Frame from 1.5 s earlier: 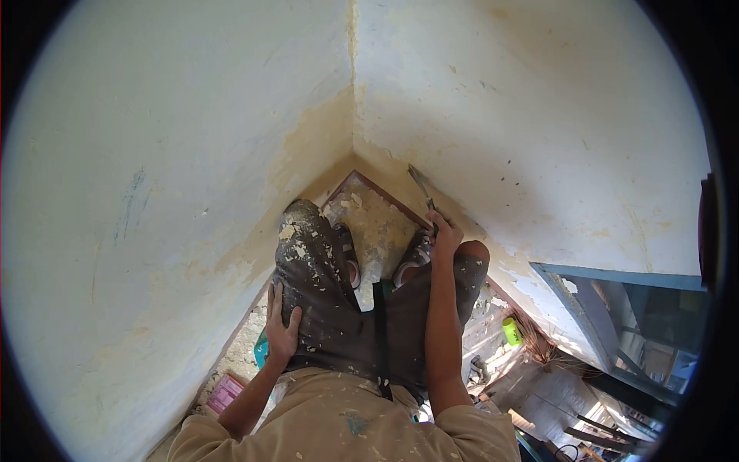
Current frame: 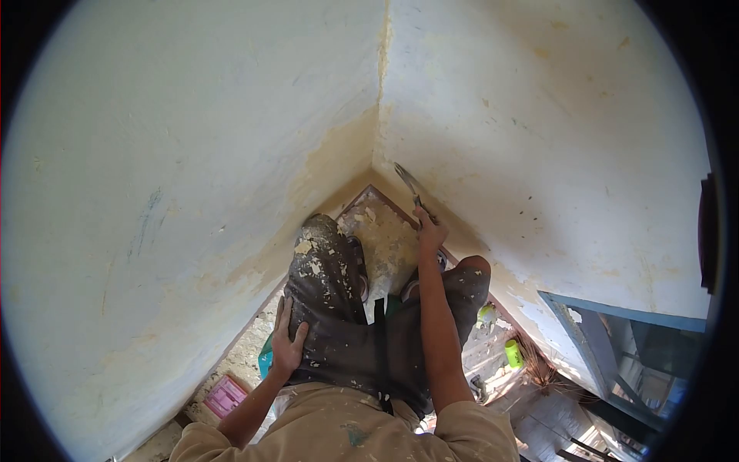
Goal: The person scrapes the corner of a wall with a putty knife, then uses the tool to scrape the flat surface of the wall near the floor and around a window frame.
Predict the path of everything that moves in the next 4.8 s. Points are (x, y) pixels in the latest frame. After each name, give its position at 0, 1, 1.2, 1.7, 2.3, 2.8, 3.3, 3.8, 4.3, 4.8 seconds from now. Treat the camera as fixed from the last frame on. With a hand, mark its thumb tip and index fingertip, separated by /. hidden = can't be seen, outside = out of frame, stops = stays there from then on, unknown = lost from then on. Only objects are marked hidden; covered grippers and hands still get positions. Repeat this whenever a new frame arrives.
putty knife with black handle: (417, 198) (451, 234) (444, 223) (416, 207) (449, 228) (426, 213) (433, 212) (396, 188) (518, 313) (540, 310)
right hand: (420, 209)/(421, 206) (454, 245)/(452, 243) (448, 234)/(448, 232) (417, 218)/(414, 223) (448, 244)/(459, 234) (424, 225)/(436, 216) (433, 223)/(441, 218) (391, 198)/(402, 200) (517, 324)/(524, 317) (540, 317)/(545, 322)

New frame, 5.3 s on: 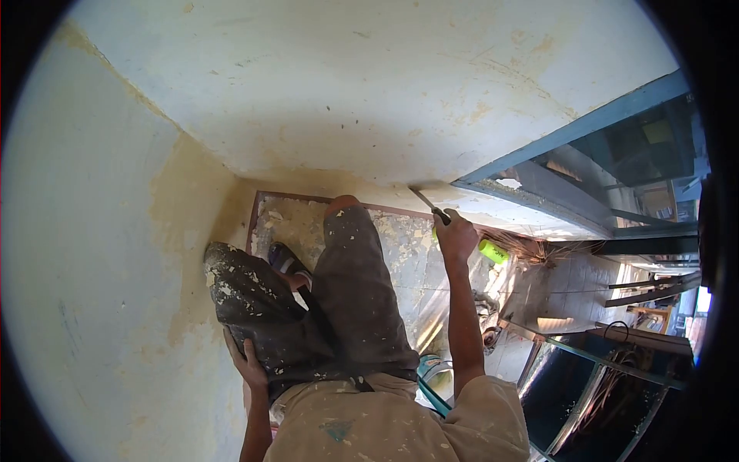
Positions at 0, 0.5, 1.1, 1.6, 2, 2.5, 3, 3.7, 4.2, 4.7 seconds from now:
putty knife with black handle: (434, 209) (412, 202) (424, 211) (393, 226) (409, 209) (402, 202) (411, 206) (429, 207) (438, 205) (423, 205)
right hand: (437, 215)/(447, 219) (414, 205)/(424, 208) (429, 221)/(437, 219) (395, 229)/(395, 234) (405, 211)/(402, 209) (386, 206)/(410, 203) (396, 212)/(422, 204) (416, 207)/(441, 204) (425, 204)/(445, 204) (412, 208)/(427, 200)

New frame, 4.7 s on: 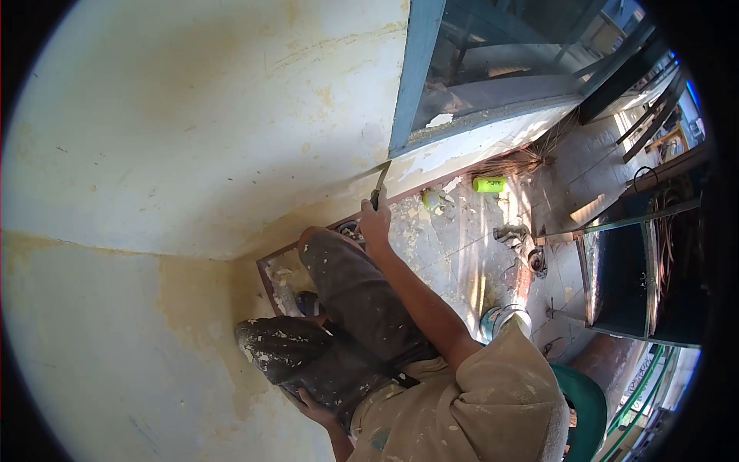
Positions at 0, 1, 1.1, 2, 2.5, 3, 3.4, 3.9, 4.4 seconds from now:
putty knife with black handle: (376, 192) (414, 171) (419, 169) (429, 171) (421, 174) (422, 195) (420, 177) (407, 169) (404, 178)
right hand: (367, 202)/(379, 186) (421, 165)/(417, 168) (423, 166)/(419, 170) (436, 167)/(431, 170) (424, 168)/(422, 170) (427, 193)/(420, 194) (423, 171)/(419, 178) (407, 160)/(406, 166) (401, 170)/(401, 174)

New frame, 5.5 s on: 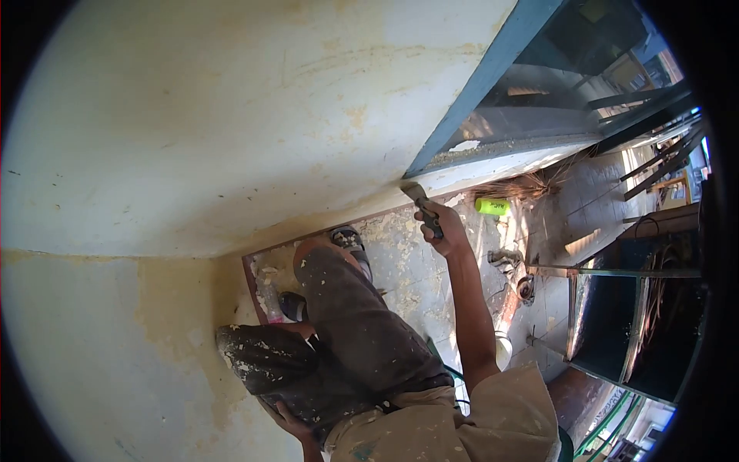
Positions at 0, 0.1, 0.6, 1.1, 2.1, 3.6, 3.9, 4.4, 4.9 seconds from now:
putty knife with black handle: (424, 207) (422, 206) (419, 205) (418, 213) (422, 202) (443, 215) (431, 199) (416, 201) (410, 206)
right hand: (426, 201)/(423, 205) (424, 198)/(421, 202) (422, 201)/(418, 203) (422, 212)/(415, 210) (423, 206)/(434, 203) (448, 224)/(455, 217) (435, 205)/(445, 202) (421, 205)/(433, 208) (413, 211)/(425, 210)

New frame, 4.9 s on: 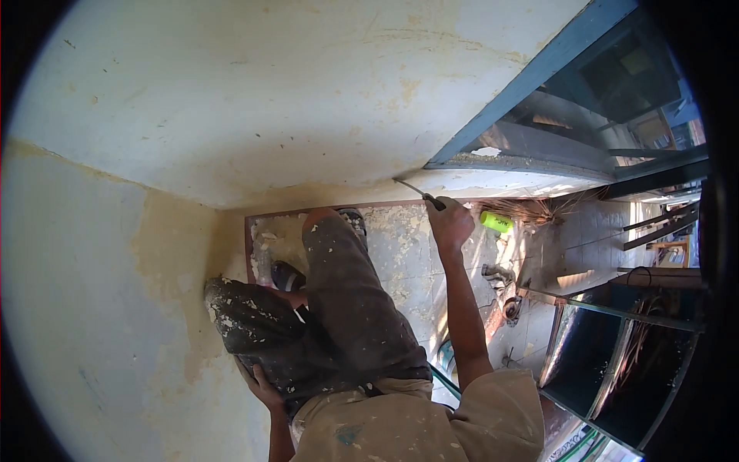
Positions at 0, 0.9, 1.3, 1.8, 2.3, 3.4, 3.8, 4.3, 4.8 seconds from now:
putty knife with black handle: (425, 195) (411, 196) (399, 199) (391, 203) (413, 200) (395, 214) (379, 214) (376, 208) (372, 203)
right hand: (427, 201)/(439, 202) (413, 203)/(425, 201) (402, 204)/(414, 203) (394, 205)/(407, 207) (416, 205)/(430, 209) (400, 216)/(382, 228) (383, 211)/(370, 228) (382, 205)/(363, 223) (382, 198)/(357, 219)

